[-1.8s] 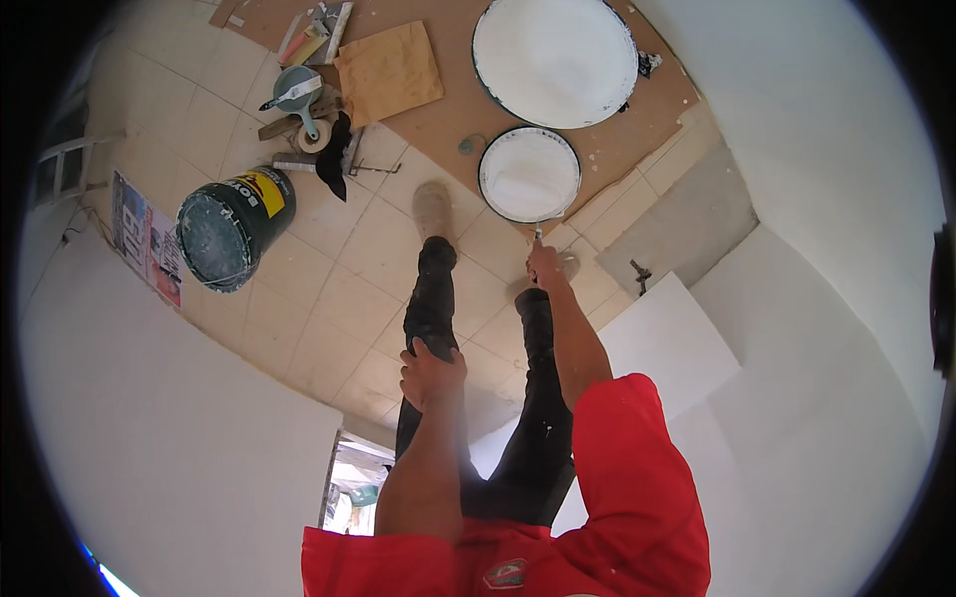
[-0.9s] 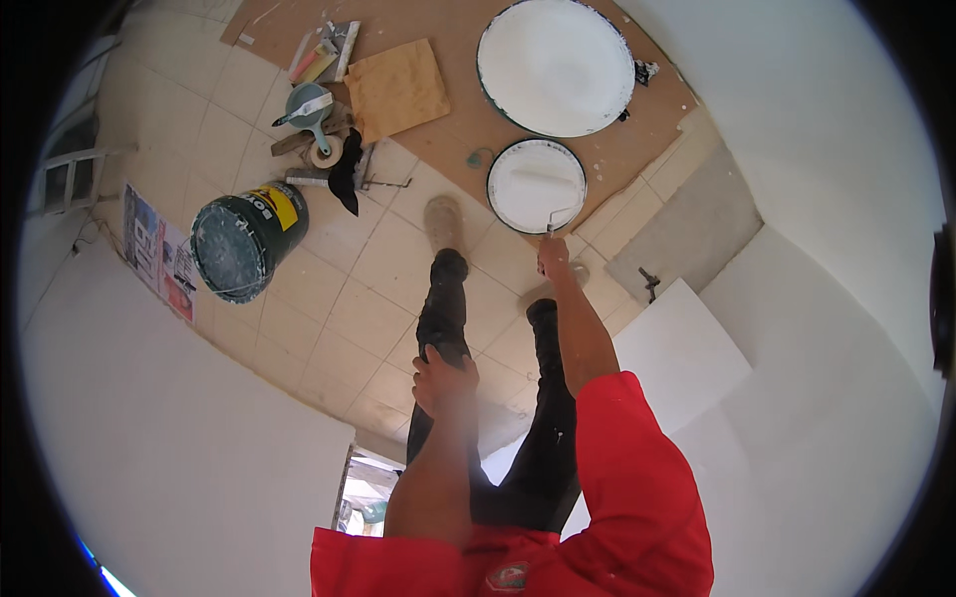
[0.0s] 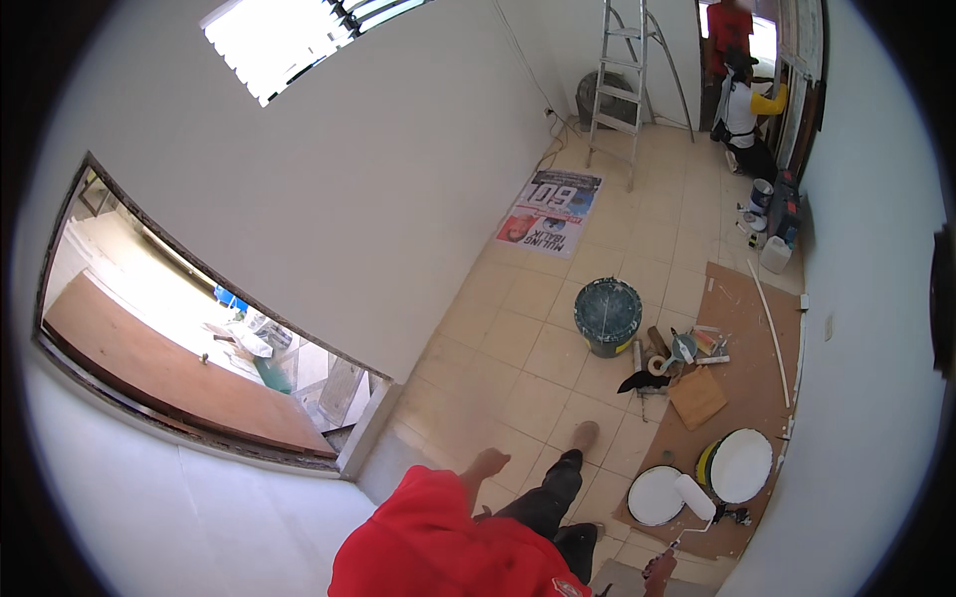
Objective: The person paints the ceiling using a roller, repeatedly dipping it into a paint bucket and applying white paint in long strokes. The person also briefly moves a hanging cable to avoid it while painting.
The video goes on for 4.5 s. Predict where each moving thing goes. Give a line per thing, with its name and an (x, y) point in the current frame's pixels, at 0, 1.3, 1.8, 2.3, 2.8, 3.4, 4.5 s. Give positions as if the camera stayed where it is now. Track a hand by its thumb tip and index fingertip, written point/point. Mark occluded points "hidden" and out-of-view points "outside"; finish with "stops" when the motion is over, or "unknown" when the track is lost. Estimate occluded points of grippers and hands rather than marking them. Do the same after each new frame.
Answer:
white paint roller: (695, 497) (457, 107) (489, 42) (519, 27) (527, 24) (519, 28) outside
left hand: (510, 462)/(499, 465) (436, 278)/(437, 285) (457, 246)/(456, 251) (503, 129)/(501, 135) (525, 135)/(521, 142) (531, 146)/(528, 155) (503, 29)/(494, 30)
right hand: (673, 548)/(662, 559) (483, 137)/(483, 149) (514, 62)/(514, 70) (542, 40)/(544, 46) (552, 35)/(554, 40) (546, 40)/(548, 43) (526, 9)/(528, 13)

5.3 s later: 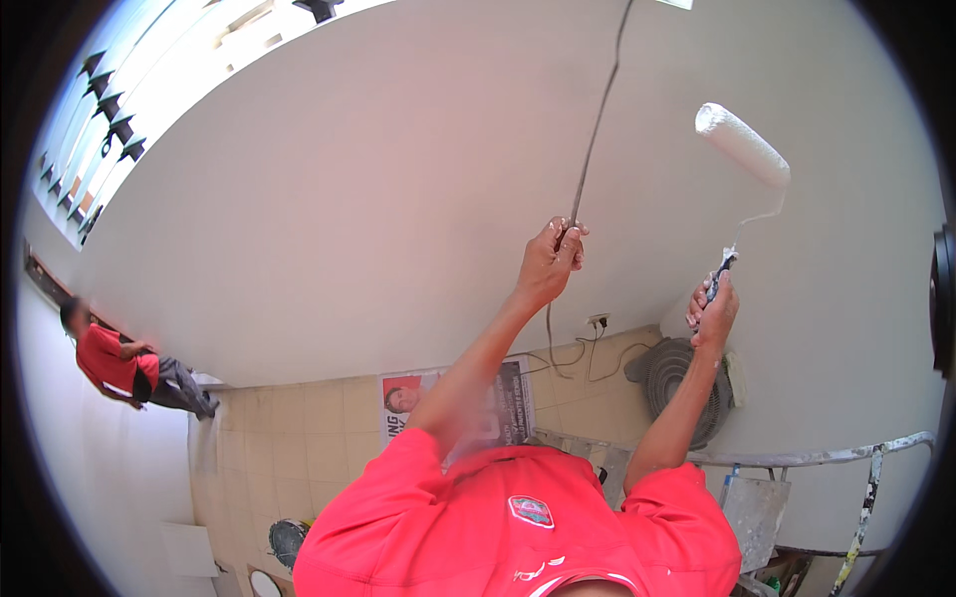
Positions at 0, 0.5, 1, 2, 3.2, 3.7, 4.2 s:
white paint roller: (721, 112) (759, 130) (580, 83) (427, 165) (445, 226) (380, 155) (306, 75)
thin black cable: (577, 206) (564, 214) (595, 181) stops
left hand: (577, 232)/(583, 237) (535, 270)/(539, 272) (554, 302)/(549, 288) (348, 494)/(345, 489) stops

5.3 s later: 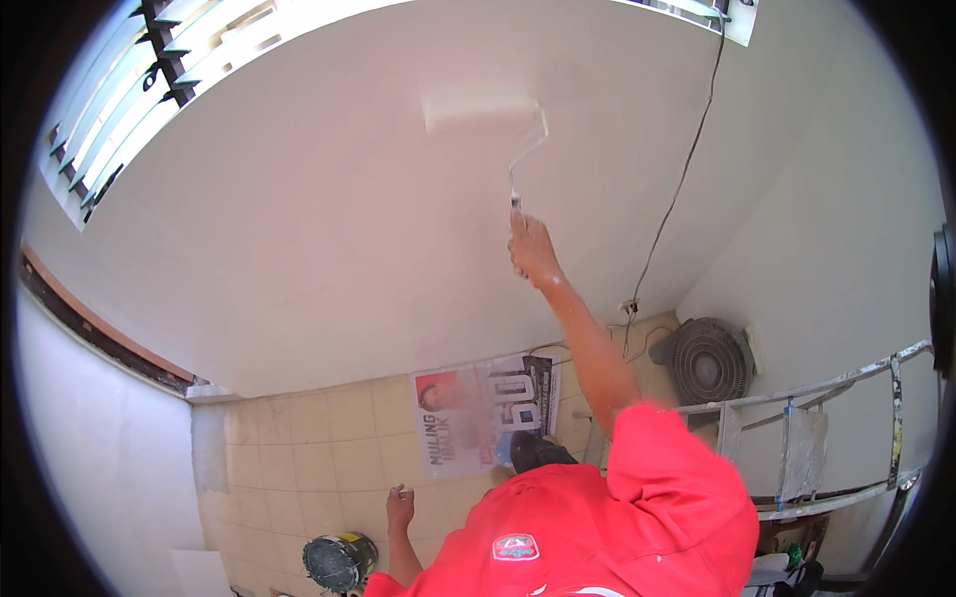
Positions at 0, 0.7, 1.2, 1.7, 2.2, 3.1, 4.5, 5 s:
white paint roller: (480, 110) (436, 38) (437, 152) hidden hidden (462, 223) (488, 177) (539, 70)
left hand: (410, 489)/(401, 484) (412, 481)/(403, 476) (362, 491)/(355, 486) (371, 491)/(366, 483) (355, 507)/(351, 502) (400, 493)/(391, 488) (402, 486)/(392, 479) (407, 479)/(397, 473)
right hand: (515, 210)/(514, 240) (486, 144)/(485, 180) (473, 241)/(469, 270) (464, 132)/(464, 167) (463, 159)/(465, 192) (498, 300)/(499, 328) (522, 270)/(523, 296) (573, 170)/(570, 201)

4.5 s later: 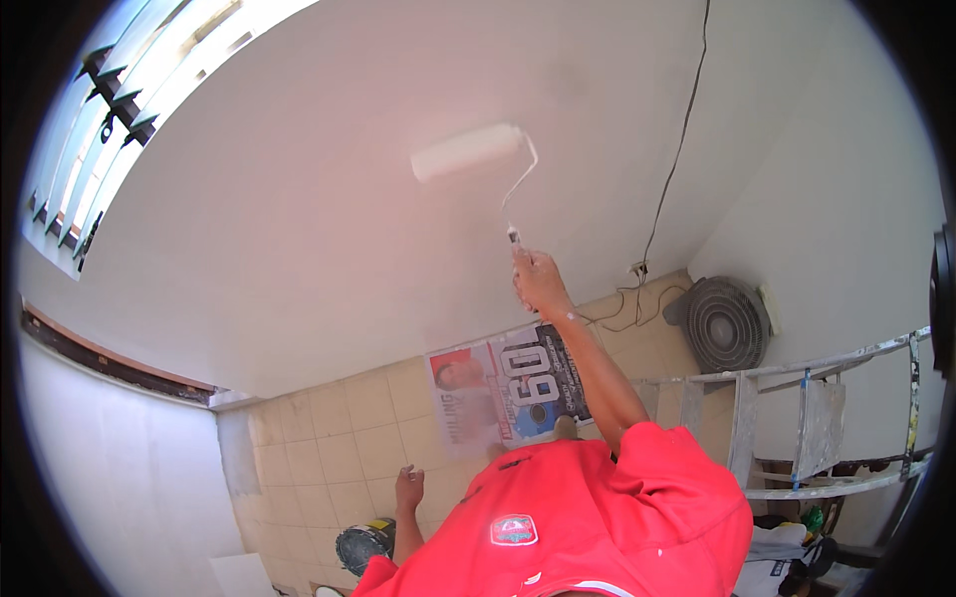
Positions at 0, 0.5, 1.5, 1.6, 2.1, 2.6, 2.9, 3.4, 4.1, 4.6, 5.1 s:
white paint roller: (466, 152) (504, 31) (464, 170) (478, 186) (463, 142) (483, 176) (495, 229) (434, 110) (445, 126) (447, 92) (449, 62)
left hand: (421, 469)/(411, 463) (426, 462)/(416, 457) (429, 479)/(419, 474) (431, 480)/(422, 475) (430, 480)/(422, 476) (432, 479)/(423, 474) (435, 490)/(424, 487) (428, 478)/(418, 473) (418, 469)/(408, 465) (423, 469)/(414, 465) (426, 467)/(416, 463)
right hand: (514, 246)/(518, 274) (556, 135)/(556, 169) (522, 250)/(530, 278) (528, 259)/(536, 283) (517, 233)/(522, 263) (526, 258)/(528, 285) (529, 289)/(531, 313) (500, 208)/(510, 240) (498, 214)/(506, 244) (505, 202)/(511, 232) (509, 157)/(516, 190)

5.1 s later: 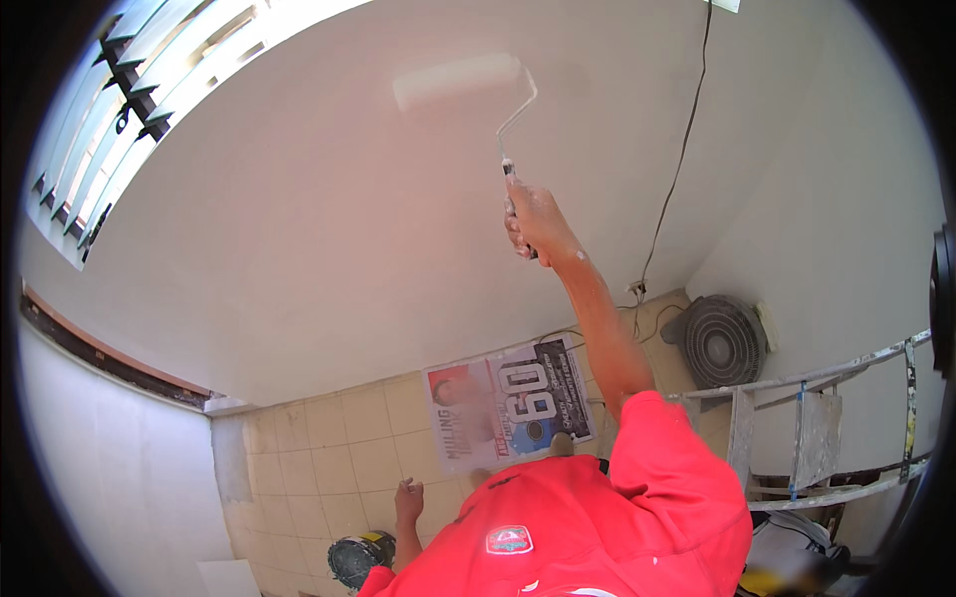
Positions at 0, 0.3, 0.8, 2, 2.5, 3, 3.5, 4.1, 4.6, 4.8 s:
white paint roller: (457, 81) (457, 106) (419, 51) (352, 42) (411, 128) (398, 184) (375, 168) (363, 145) (394, 137) (430, 201)
right hand: (511, 176)/(517, 207) (505, 195)/(511, 228) (491, 171)/(497, 207) (423, 155)/(428, 194) (460, 227)/(464, 256) (460, 273)/(467, 301) (421, 251)/(428, 281) (419, 241)/(427, 272) (443, 231)/(446, 262) (468, 281)/(471, 306)

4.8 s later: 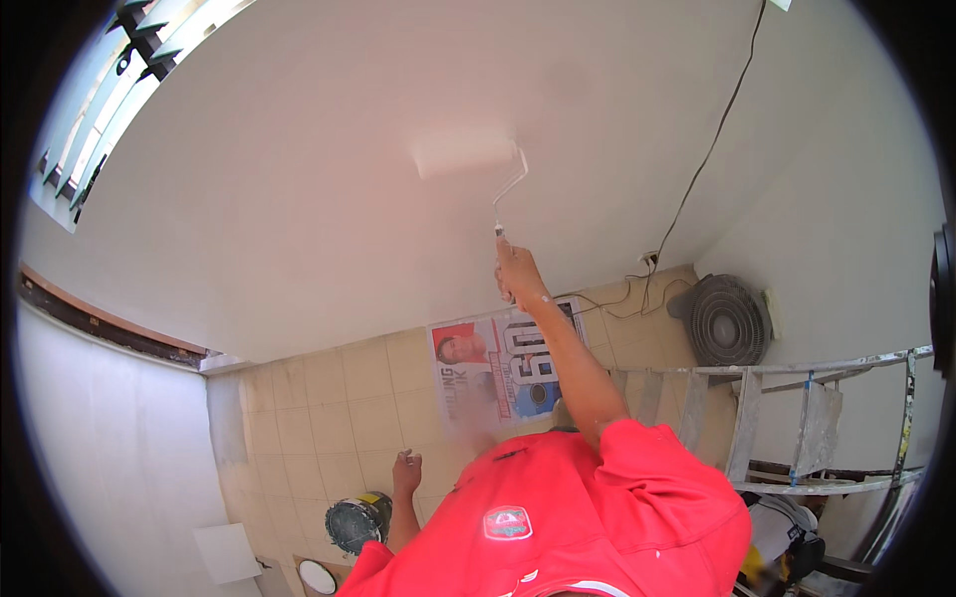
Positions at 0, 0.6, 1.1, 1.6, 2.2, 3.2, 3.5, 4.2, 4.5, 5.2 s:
white paint roller: (465, 151) (526, 163) (542, 118) (556, 83) (556, 122) (519, 210) (545, 191) (552, 209) (574, 190) (567, 190)
left hand: (420, 455)/(411, 451) (424, 479)/(416, 479) (425, 469)/(415, 467) (419, 466)/(409, 463) (424, 465)/(413, 461) (428, 499)/(420, 498) (429, 495)/(422, 494) (411, 483)/(404, 480) (391, 477)/(384, 473) (443, 466)/(433, 464)
right hand: (499, 238)/(501, 265) (565, 255)/(564, 281) (575, 208)/(570, 240) (582, 186)/(578, 214) (586, 211)/(585, 238) (540, 285)/(536, 293) (561, 261)/(553, 286) (564, 281)/(559, 303) (583, 268)/(576, 291) (589, 259)/(589, 283)

